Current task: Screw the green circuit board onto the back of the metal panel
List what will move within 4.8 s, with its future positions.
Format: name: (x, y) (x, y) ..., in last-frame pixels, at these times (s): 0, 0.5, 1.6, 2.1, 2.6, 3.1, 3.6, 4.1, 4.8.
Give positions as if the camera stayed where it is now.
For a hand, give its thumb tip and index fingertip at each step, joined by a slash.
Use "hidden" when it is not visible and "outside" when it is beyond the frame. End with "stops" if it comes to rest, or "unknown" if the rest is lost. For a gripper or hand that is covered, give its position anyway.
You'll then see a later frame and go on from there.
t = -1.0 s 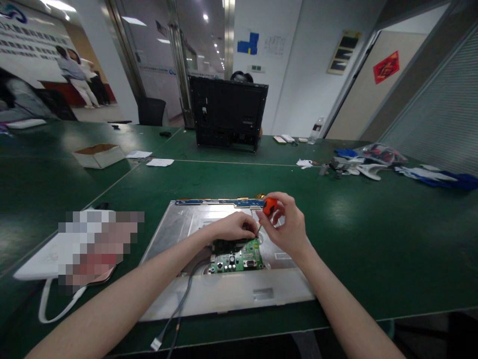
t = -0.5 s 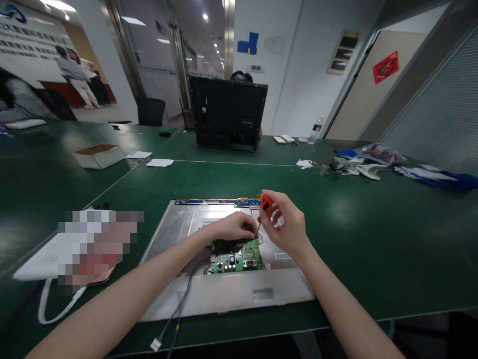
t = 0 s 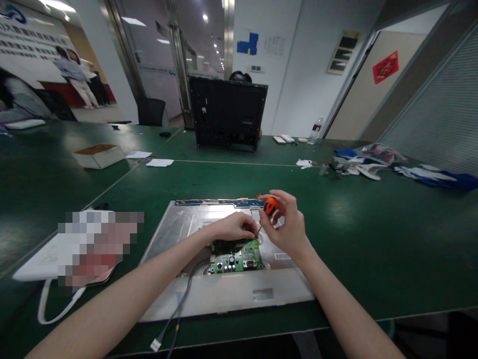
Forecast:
right hand: (262, 215)/(270, 195) (264, 213)/(261, 192) (264, 213)/(262, 193) (260, 215)/(265, 198) (265, 213)/(263, 191) (263, 213)/(260, 195) (261, 215)/(264, 196) (265, 214)/(262, 192) (264, 213)/(262, 190)

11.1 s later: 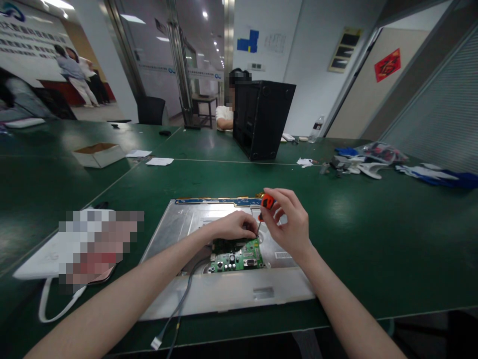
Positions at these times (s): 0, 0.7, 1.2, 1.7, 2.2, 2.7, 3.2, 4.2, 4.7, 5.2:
right hand: (266, 210)/(265, 192) (268, 209)/(268, 192) (255, 199)/(271, 206) (254, 208)/(264, 209) (264, 210)/(263, 205) (262, 207)/(260, 203) (259, 212)/(261, 206) (262, 211)/(260, 208) (256, 206)/(264, 205) (258, 209)/(266, 211)

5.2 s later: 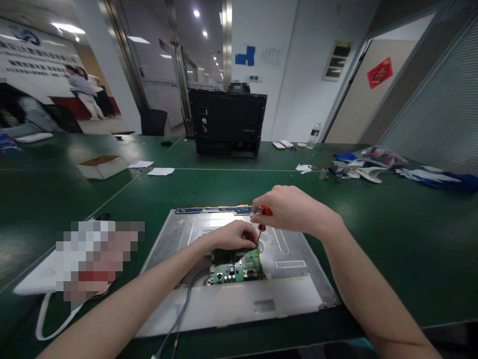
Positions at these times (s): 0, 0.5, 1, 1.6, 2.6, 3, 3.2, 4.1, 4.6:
orange-handled screwdriver: (264, 217) (263, 217) (262, 217) (262, 217) (263, 215) (263, 216) (263, 217) (271, 210) (283, 201)
left hand: (254, 248)/(257, 247) (255, 247)/(256, 247) (255, 247)/(257, 247) (255, 247)/(256, 247) (256, 248)/(257, 247) (255, 247)/(257, 246) (256, 247)/(257, 246) (255, 246)/(257, 245) (231, 221)/(231, 220)
right hand: (255, 218)/(264, 220) (260, 222)/(258, 213) (262, 221)/(258, 215) (260, 221)/(256, 214) (258, 218)/(258, 213) (261, 219)/(259, 213) (258, 218)/(257, 211) (269, 213)/(266, 204) (283, 204)/(279, 194)

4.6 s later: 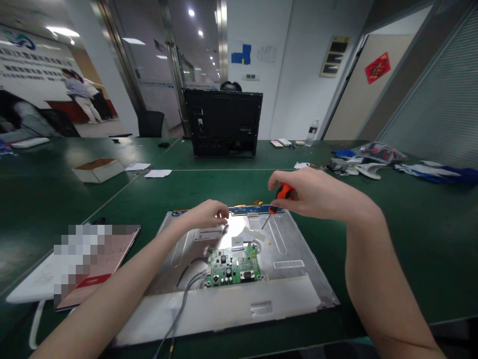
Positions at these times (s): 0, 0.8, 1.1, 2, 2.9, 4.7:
orange-handled screwdriver: (278, 200) (281, 200) (280, 200) (281, 200) (279, 202) (289, 259)
left hand: (228, 222)/(228, 221) (219, 233)/(224, 233) (223, 234)/(226, 234) (255, 275)/(256, 280) (259, 278)/(260, 280) unknown
right hand: (277, 204)/(274, 193) (281, 203)/(275, 192) (280, 204)/(274, 193) (279, 203)/(273, 191) (280, 204)/(272, 193) (293, 263)/(289, 263)

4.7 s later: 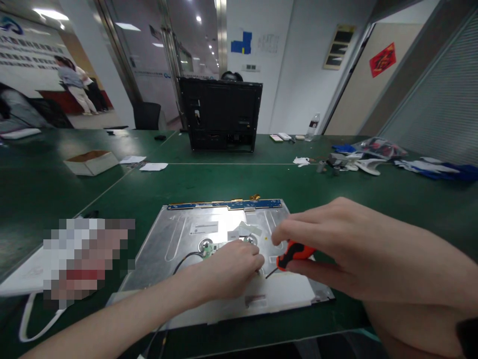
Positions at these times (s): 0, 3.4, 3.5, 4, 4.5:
orange-handled screwdriver: (291, 255) (271, 251) stops
right hand: (295, 260)/(291, 260) (274, 252)/(265, 246) (275, 257)/(266, 251) stops

